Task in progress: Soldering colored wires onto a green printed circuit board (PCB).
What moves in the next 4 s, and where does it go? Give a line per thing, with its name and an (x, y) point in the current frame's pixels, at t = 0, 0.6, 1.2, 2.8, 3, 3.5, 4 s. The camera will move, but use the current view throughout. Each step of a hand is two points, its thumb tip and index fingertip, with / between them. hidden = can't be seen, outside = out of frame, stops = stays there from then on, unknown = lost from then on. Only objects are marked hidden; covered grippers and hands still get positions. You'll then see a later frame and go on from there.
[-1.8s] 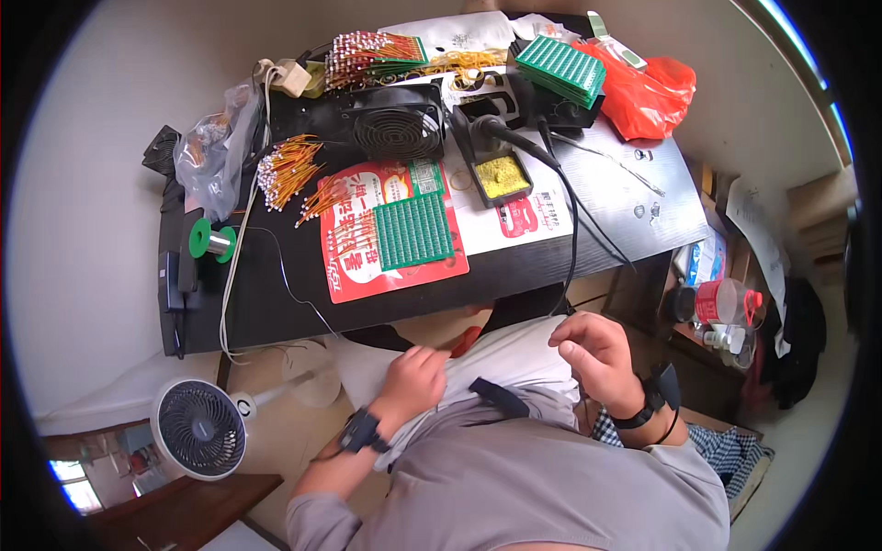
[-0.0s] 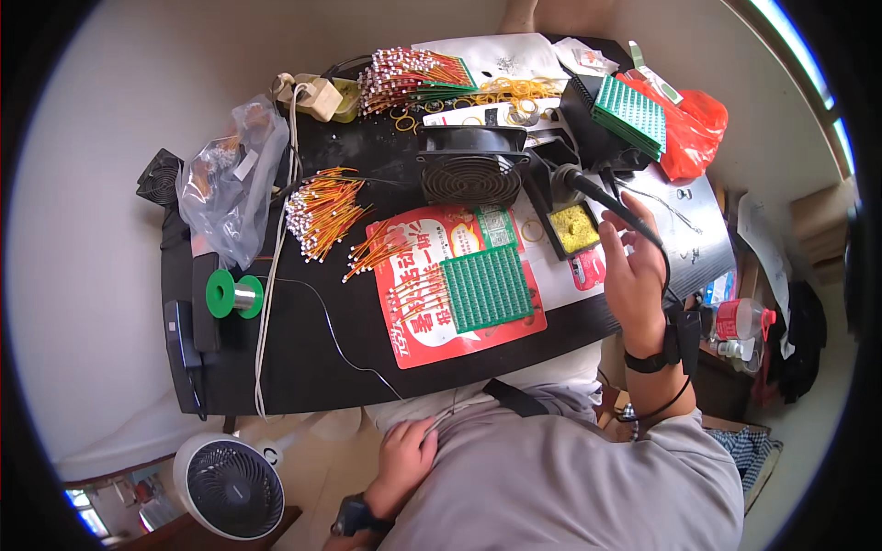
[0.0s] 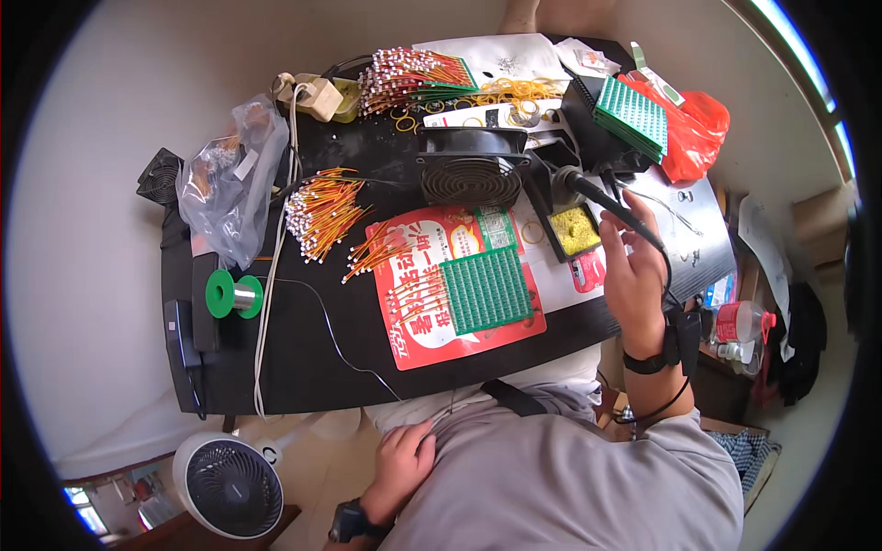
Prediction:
black soldering iron: (597, 194) (606, 188) (611, 194) (558, 239) (553, 241) (545, 238) (518, 293)
red-yellow wire with white connector: hidden hidden hidden hidden hidden (427, 312) (449, 338)
left hand: (429, 437)/(428, 420) (419, 309)/(415, 270) (457, 350)/(449, 289) (343, 257)/(351, 238) (376, 282)/(381, 270) (431, 326)/(430, 323) (434, 345)/(438, 325)
right hand: (607, 226)/(621, 197) (600, 200)/(606, 188) (607, 239)/(625, 210) (585, 266)/(584, 240) (589, 270)/(572, 238) (579, 252)/(575, 235) (527, 325)/(539, 289)

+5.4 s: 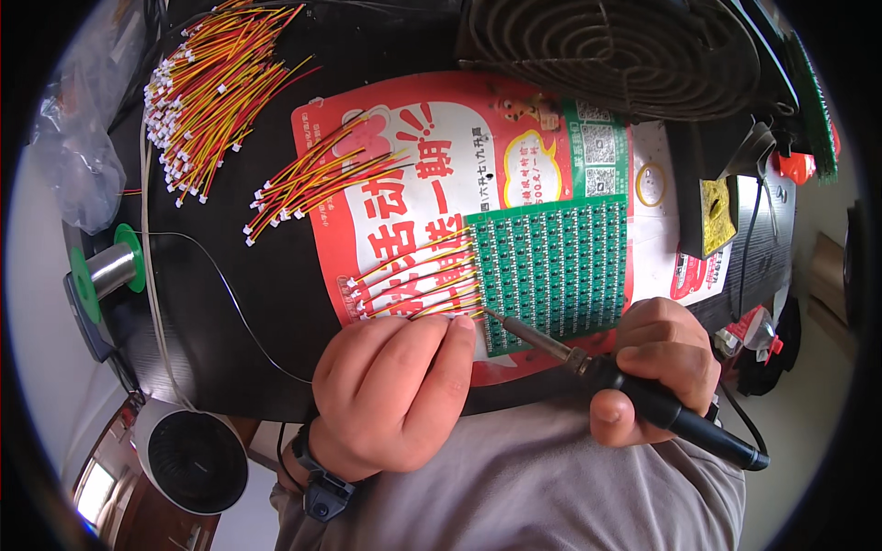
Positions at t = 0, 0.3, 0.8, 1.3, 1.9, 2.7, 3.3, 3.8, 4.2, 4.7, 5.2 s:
right hand: (569, 402)/(630, 348) (566, 406)/(627, 352) (565, 410)/(630, 354) (566, 415)/(626, 357) (595, 420)/(646, 357) (568, 407)/(629, 352) (572, 410)/(633, 351) (569, 406)/(628, 348) (581, 414)/(640, 353) (575, 408)/(632, 351) (568, 410)/(627, 352)

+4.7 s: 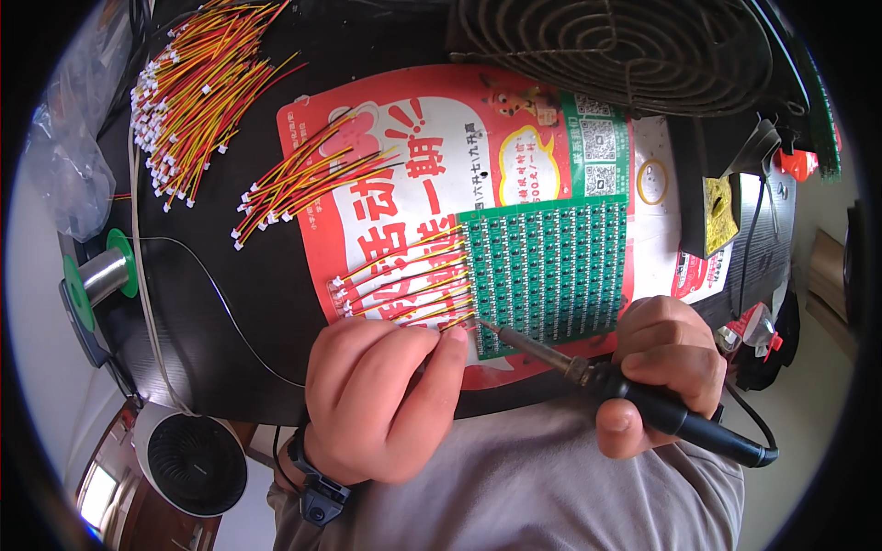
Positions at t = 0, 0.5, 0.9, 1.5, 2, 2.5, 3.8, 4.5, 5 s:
black soldering iron: (620, 387) (613, 388) (613, 388) (618, 386) (638, 387) (760, 300) (723, 182) stops
red-yellow wire with white connector: (441, 329) (439, 328) (439, 328) (438, 328) (431, 316) (416, 294) (413, 327) stops
right hand: (574, 413)/(634, 356) (567, 415)/(628, 357) (563, 414)/(625, 359) (569, 416)/(629, 358) (614, 423)/(675, 367) (782, 302)/(797, 293) (670, 345)/(703, 263) (793, 119)/(765, 86) (799, 113)/(761, 71)

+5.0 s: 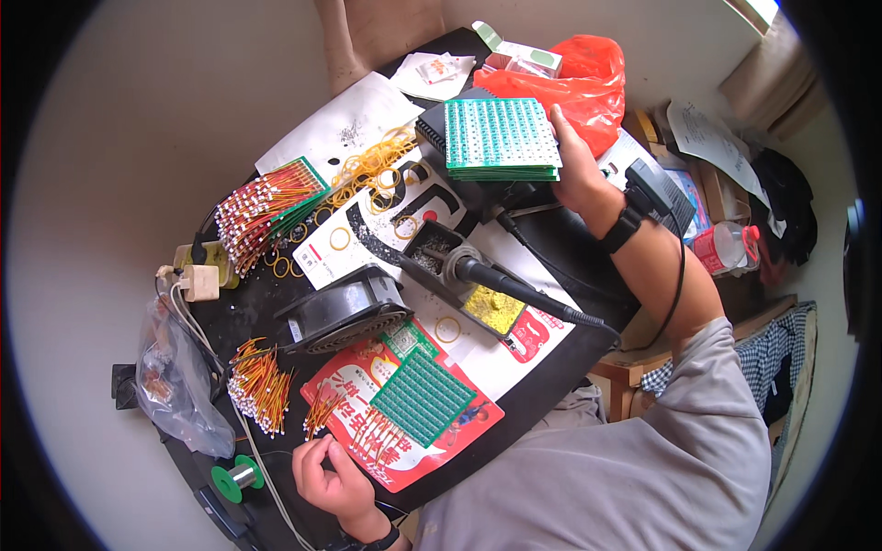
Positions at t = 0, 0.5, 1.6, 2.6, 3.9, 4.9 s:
black soldering iron: (491, 277) (491, 277) (517, 241) (586, 266) (519, 327) (529, 326)
left hand: (328, 446)/(326, 439) (329, 449)/(329, 442) (388, 466)/(372, 448) (410, 445)/(368, 400) (323, 426)/(313, 405) (317, 418)/(311, 401)
right hand: (553, 106)/(514, 117) (593, 115)/(559, 120) (541, 229)/(513, 223) (599, 291)/(589, 252) (546, 337)/(522, 304) (555, 337)/(530, 301)

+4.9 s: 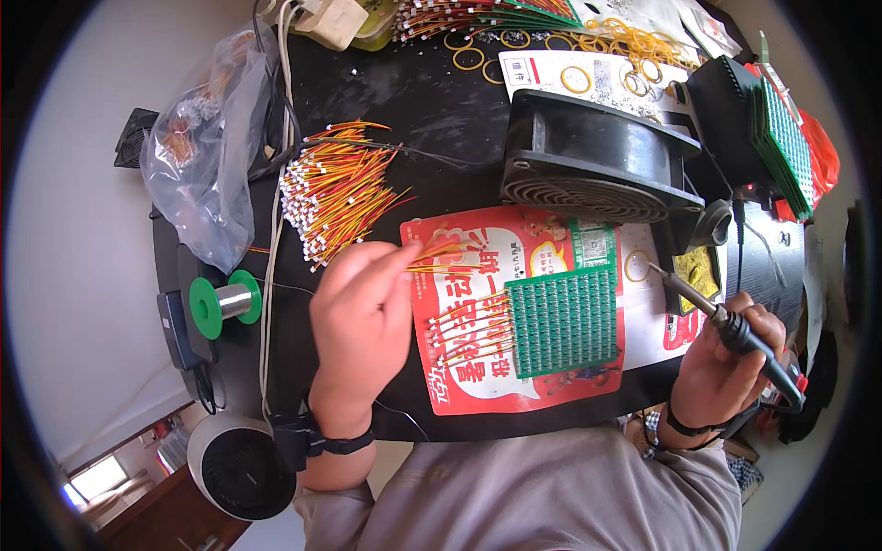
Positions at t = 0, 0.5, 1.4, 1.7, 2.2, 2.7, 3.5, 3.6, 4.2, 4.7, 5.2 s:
black soldering iron: (737, 332) (739, 330) (723, 326) (738, 343) (677, 368) (661, 389) (619, 401) (618, 401) (601, 403) stops
red-yellow wire with white connector: hidden hidden (434, 264) (434, 262) (467, 413) (473, 367) (487, 367) (487, 367) (499, 365) stops
small bunch of red-yellow wires: (430, 259) (441, 280) (439, 269) stops
left hand: (397, 275)/(407, 248) (413, 289)/(418, 269) (405, 285)/(405, 275) (397, 283)/(404, 266) (472, 392)/(473, 384) (467, 378)/(467, 368) (484, 378)/(496, 369) (483, 377)/(495, 368) (482, 380)/(499, 367) (481, 382)/(499, 366) (488, 385)/(501, 366)
right hand: (761, 362)/(749, 309) (763, 362)/(751, 310) (766, 369)/(747, 307) (771, 391)/(752, 321) (671, 431)/(694, 352) (668, 412)/(680, 357) (588, 421)/(624, 376) (584, 420)/(620, 378) (567, 421)/(602, 378) stops

